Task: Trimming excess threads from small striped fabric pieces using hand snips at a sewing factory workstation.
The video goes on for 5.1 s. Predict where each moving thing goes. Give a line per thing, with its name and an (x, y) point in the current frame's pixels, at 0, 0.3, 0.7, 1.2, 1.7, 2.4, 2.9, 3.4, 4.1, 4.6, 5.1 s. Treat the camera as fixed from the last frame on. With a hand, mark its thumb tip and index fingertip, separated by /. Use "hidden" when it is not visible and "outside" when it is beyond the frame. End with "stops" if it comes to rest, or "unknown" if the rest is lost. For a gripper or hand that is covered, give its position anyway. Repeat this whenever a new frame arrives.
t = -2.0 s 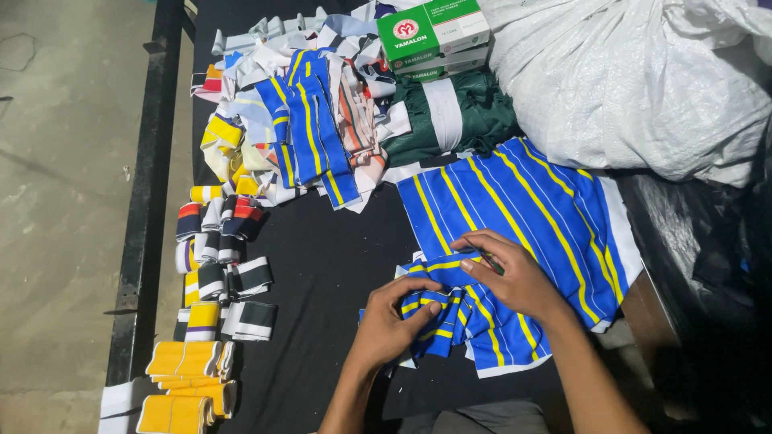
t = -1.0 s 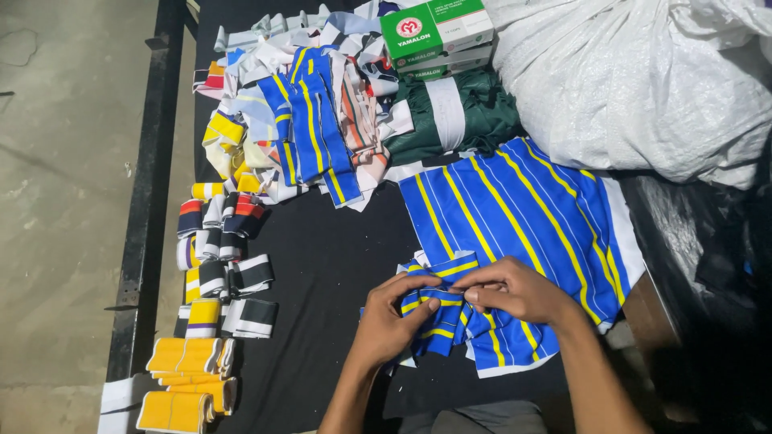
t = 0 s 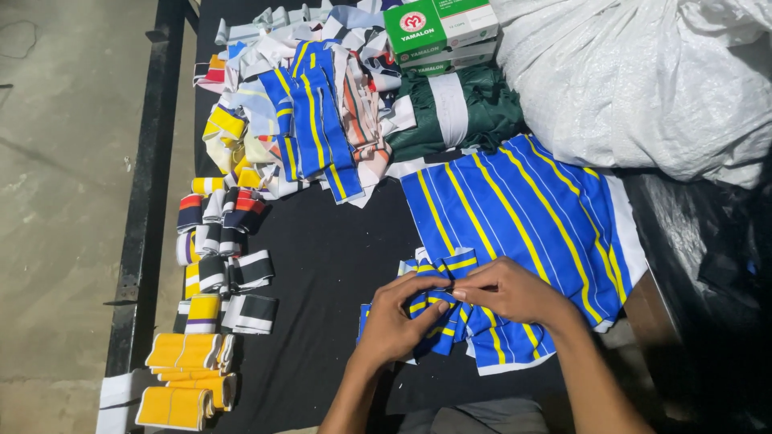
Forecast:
dark thread snips: (468, 289) (468, 288) (468, 289) (468, 289) (468, 290) (467, 290) (469, 291) (467, 290) (485, 263) (488, 276) (486, 270)
left hand: (448, 304)/(449, 281) (447, 303)/(449, 280) (449, 304)/(451, 281) (450, 306)/(451, 280) (452, 308)/(453, 281) (452, 309)/(453, 280) (453, 308)/(454, 278) (453, 309)/(455, 279) (441, 298)/(447, 263) (422, 295)/(418, 293) (420, 290)/(414, 279)
right hand: (455, 295)/(457, 310) (456, 295)/(451, 305) (454, 295)/(451, 306) (457, 296)/(450, 303) (454, 296)/(468, 312) (453, 297)/(464, 313) (458, 300)/(458, 309) (453, 297)/(462, 313) (460, 281)/(446, 254) (466, 295)/(457, 279) (464, 281)/(455, 267)

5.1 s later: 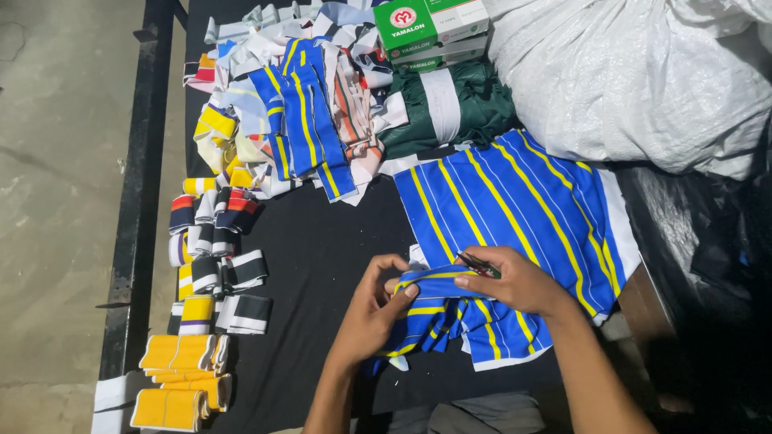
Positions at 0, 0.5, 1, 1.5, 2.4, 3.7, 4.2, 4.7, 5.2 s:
dark thread snips: (480, 265) (482, 249) (464, 282) (466, 284) stops
left hand: (414, 286)/(408, 276) (412, 286)/(431, 283) (427, 291)/(426, 271) (434, 294)/(433, 270) (438, 295)/(438, 271) (442, 298)/(443, 271) stops
right hand: (458, 276)/(450, 263) (459, 253)/(453, 251) (453, 295)/(438, 280) (449, 294)/(439, 282) (446, 291)/(438, 293) (446, 292)/(445, 302) (444, 297)/(443, 305) (444, 296)/(445, 307) (446, 293)/(450, 307)

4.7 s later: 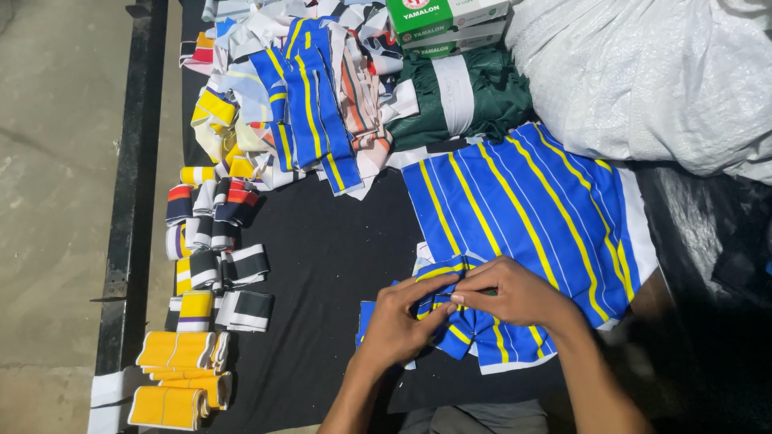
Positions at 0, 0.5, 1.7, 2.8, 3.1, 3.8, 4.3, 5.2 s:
left hand: (454, 307)/(457, 276) (454, 308)/(456, 274) (441, 297)/(447, 290) (447, 307)/(449, 290) (448, 308)/(449, 289) (449, 309)/(451, 288) (451, 310)/(452, 283) (455, 313)/(458, 280)
right hand: (452, 300)/(453, 311) (454, 297)/(458, 311) (456, 298)/(444, 291) (456, 302)/(444, 299) (455, 303)/(444, 301) (454, 303)/(444, 306) (454, 301)/(453, 311) (455, 304)/(452, 312)

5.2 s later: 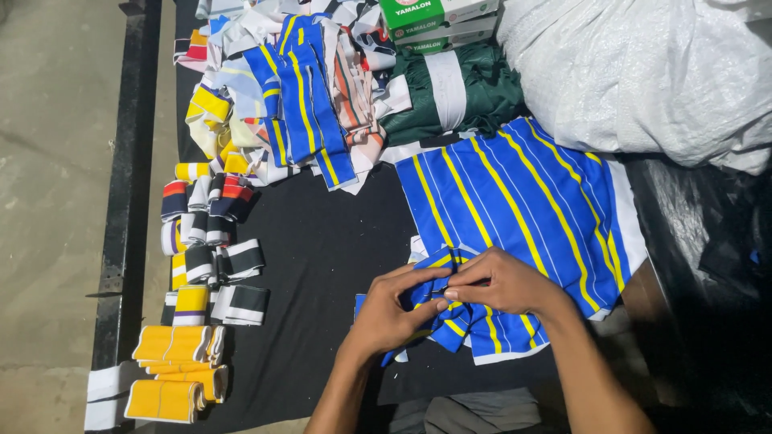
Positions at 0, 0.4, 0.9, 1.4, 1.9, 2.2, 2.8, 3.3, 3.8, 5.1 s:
small blue and yellow striped fabric piece: (434, 294) (434, 294) (434, 294) (433, 292) (433, 297) (420, 296) (418, 288) (415, 291) (412, 290) (407, 306)
dark thread snips: (464, 286) (464, 285) (463, 286) (467, 280) (468, 268) (481, 265) (502, 249) (521, 235) (518, 238) (491, 296)
left hand: (448, 303)/(450, 271) (447, 302)/(449, 268) (448, 303)/(454, 266) (439, 297)/(448, 269) (417, 284)/(429, 254) (405, 277)/(392, 251) (396, 270)/(394, 265) (391, 283)/(390, 268) (386, 276)/(371, 272) (348, 266)/(357, 244)
right hand: (448, 295)/(446, 304) (448, 292)/(446, 301) (448, 292)/(430, 286) (456, 296)/(441, 284) (440, 286)/(433, 257) (462, 282)/(453, 273) (478, 265)/(475, 260) (496, 252)/(510, 253) (487, 257)/(493, 253) (471, 329)/(465, 326)

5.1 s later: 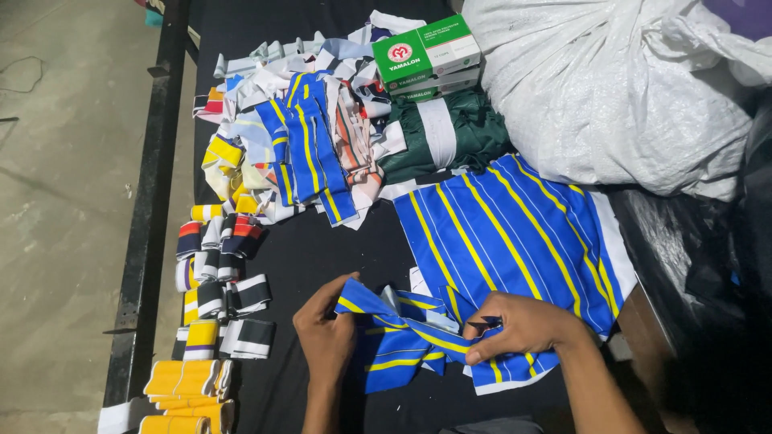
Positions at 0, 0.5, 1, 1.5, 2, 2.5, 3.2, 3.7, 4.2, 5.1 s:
small blue and yellow striped fabric piece: (407, 334) (407, 340) (407, 333) (411, 329) (420, 335) (424, 327) (403, 327) (427, 325) (417, 331) (411, 331)
dark thread snips: (486, 323) (495, 320) (513, 288) (526, 290) (507, 293) (476, 309) (508, 271) (480, 299) (480, 311) (483, 311)
left hand: (350, 297)/(358, 275) (355, 307)/(376, 258) (358, 286)/(360, 266) (366, 296)/(355, 261) (403, 314)/(413, 308) (421, 338)/(431, 331) (375, 307)/(367, 270) (419, 330)/(421, 294) (391, 322)/(387, 322) (385, 312)/(387, 312)
right hand: (468, 356)/(463, 354) (475, 351)/(481, 354) (488, 306)/(479, 312) (502, 310)/(492, 311) (474, 307)/(462, 313) (441, 328)/(428, 312) (475, 283)/(462, 284) (450, 313)/(448, 309) (454, 325)/(443, 322) (454, 323)/(443, 321)

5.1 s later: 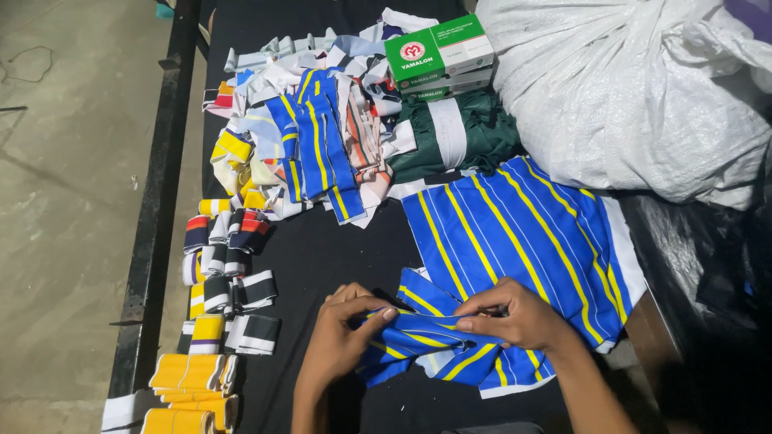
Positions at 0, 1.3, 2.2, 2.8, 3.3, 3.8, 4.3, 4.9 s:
small blue and yellow striped fabric piece: (419, 330) (424, 328) (434, 327) (441, 325) (439, 323) (440, 320) (445, 320) (439, 324)
dark thread snips: (492, 312) (502, 295) (482, 299) (480, 286) (481, 285) (486, 279) (487, 278) (478, 303)
left hand: (393, 311)/(395, 311) (386, 328)/(381, 330) (429, 311)/(415, 323) (426, 315)/(439, 313) (435, 315)/(444, 314) (444, 329)/(443, 309) (441, 324)/(444, 316) (442, 321)/(441, 310)
right hand: (463, 323)/(450, 321) (471, 302)/(476, 312) (451, 309)/(455, 317) (451, 295)/(455, 301) (454, 295)/(452, 295) (457, 285)/(449, 283) (460, 289)/(450, 273) (460, 317)/(443, 298)

